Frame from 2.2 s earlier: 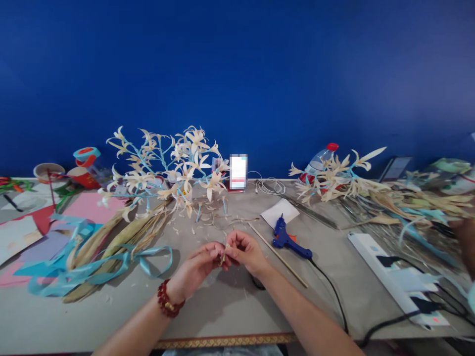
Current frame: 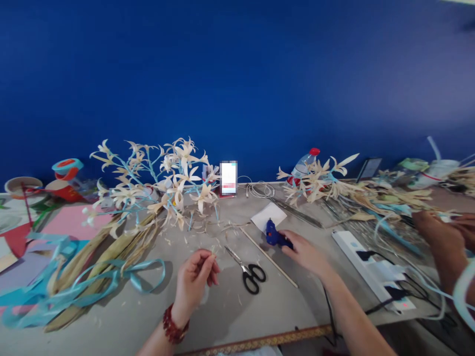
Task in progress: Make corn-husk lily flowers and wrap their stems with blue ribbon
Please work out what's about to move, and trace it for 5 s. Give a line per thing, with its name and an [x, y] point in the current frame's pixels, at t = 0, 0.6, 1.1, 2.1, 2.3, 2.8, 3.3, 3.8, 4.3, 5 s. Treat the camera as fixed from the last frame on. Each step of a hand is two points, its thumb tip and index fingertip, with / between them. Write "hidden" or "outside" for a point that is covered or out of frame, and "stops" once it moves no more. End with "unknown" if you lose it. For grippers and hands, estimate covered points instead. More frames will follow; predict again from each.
blue hot glue gun: [273, 236] [274, 253] [246, 278] [245, 277] [245, 278] [246, 278] [245, 281] [270, 243] [262, 240] [262, 240]
small corn-husk flower core on a stem: [213, 254] [215, 254] [217, 257] [217, 257] [218, 257] [218, 258] [218, 257] [218, 256] [222, 263] [226, 279]
left hand: [214, 255]/[215, 261] [216, 256]/[217, 262] [219, 261]/[221, 266] [218, 261]/[219, 267] [217, 261]/[220, 267] [218, 262]/[219, 267] [218, 263]/[220, 268] [219, 259]/[219, 267] [223, 268]/[220, 277] [227, 281]/[222, 291]
right hand: [283, 245]/[277, 235] [267, 261]/[261, 263] [250, 290]/[245, 280] [253, 287]/[249, 280] [253, 287]/[249, 281] [253, 288]/[251, 284] [253, 292]/[249, 285] [270, 251]/[271, 246] [258, 259]/[252, 254] [233, 275]/[229, 275]

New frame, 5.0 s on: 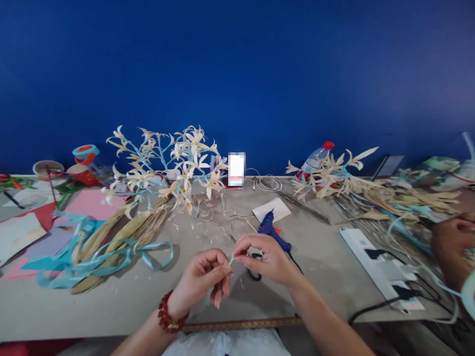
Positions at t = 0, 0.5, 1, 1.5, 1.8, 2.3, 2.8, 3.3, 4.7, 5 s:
small corn-husk flower core on a stem: [231, 261] [231, 261] [232, 261] [232, 260] [229, 257] [230, 256] [231, 255] [230, 257] [226, 242] [226, 240]
left hand: [231, 263]/[226, 272] [226, 268]/[230, 273] [231, 265]/[229, 277] [228, 264]/[228, 273] [229, 260]/[225, 269] [223, 262]/[227, 268] [225, 262]/[229, 270] [227, 262]/[226, 275] [221, 250]/[224, 257] [222, 248]/[224, 254]
right hand: [238, 258]/[234, 258] [235, 260]/[235, 260] [240, 260]/[234, 261] [233, 251]/[240, 260] [237, 257]/[232, 253] [235, 253]/[238, 258] [233, 251]/[237, 254] [232, 253]/[235, 255] [226, 237]/[234, 243] [225, 235]/[233, 241]

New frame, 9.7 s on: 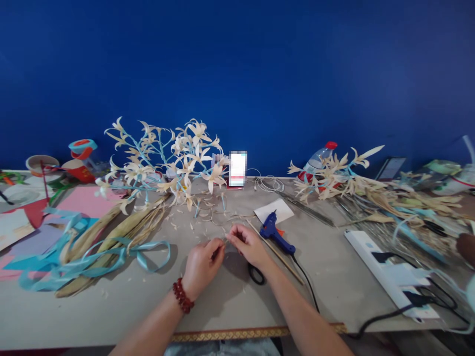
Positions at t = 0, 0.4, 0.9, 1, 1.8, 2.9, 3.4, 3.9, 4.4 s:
small corn-husk flower core on a stem: [226, 239] [227, 240] [229, 260] [229, 262] [228, 262] [224, 241] stops
right hand: [226, 235]/[232, 241] [229, 238]/[233, 242] [233, 263]/[232, 261] [233, 266]/[231, 263] [234, 261]/[234, 259] [226, 234]/[230, 240] stops

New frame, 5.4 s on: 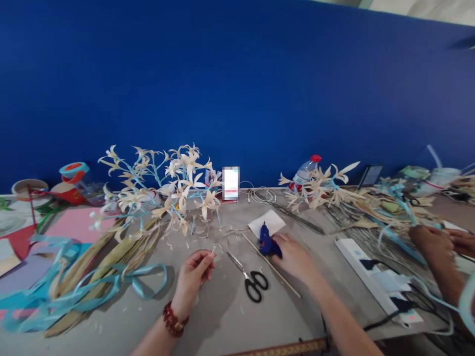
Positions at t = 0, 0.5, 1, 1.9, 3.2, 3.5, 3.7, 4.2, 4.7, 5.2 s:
blue hot glue gun: [267, 243] [287, 228] [244, 278] [238, 279] [238, 280] [240, 276] [250, 262] [267, 250] stops
small corn-husk flower core on a stem: [214, 252] [212, 251] [213, 253] [212, 256] [212, 255] [212, 254] [209, 252] [183, 259] [189, 261] [189, 261]
left hand: [214, 254]/[214, 258] [213, 253]/[212, 257] [214, 256]/[214, 259] [213, 257]/[214, 260] [212, 257]/[213, 260] [213, 258]/[213, 260] [209, 255]/[209, 258] [183, 263]/[182, 265] [191, 267]/[191, 267] [190, 266]/[191, 266]
right hand: [278, 254]/[270, 242] [281, 231]/[281, 239] [244, 289]/[242, 278] [240, 286]/[240, 280] [240, 286]/[242, 283] [240, 283]/[241, 279] [251, 268]/[253, 263] [275, 256]/[276, 247] [200, 231]/[202, 229] [209, 246]/[206, 247]

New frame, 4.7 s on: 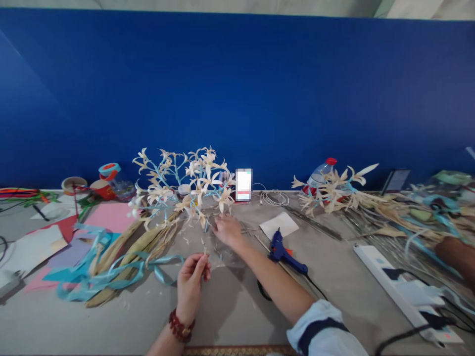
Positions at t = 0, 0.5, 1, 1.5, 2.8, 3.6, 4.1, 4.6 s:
small corn-husk flower core on a stem: [205, 252] [205, 251] [228, 254] [230, 252] [232, 256] [232, 257] [231, 257] [230, 261]
small corn-husk petal: hidden [217, 236] [233, 252] [237, 251] [234, 250] [233, 251] stops
left hand: [207, 257]/[207, 258] [206, 256]/[206, 257] [226, 256]/[228, 257] [229, 255]/[230, 259] [234, 259]/[235, 263] [233, 260]/[236, 265] [233, 260]/[235, 266] [232, 262]/[234, 269]
right hand: [214, 227]/[215, 226] [222, 240]/[220, 241] [241, 253]/[236, 255] [244, 251]/[243, 254] [241, 254]/[239, 256] [241, 256]/[237, 256] [240, 257]/[237, 256] [245, 261]/[242, 254]

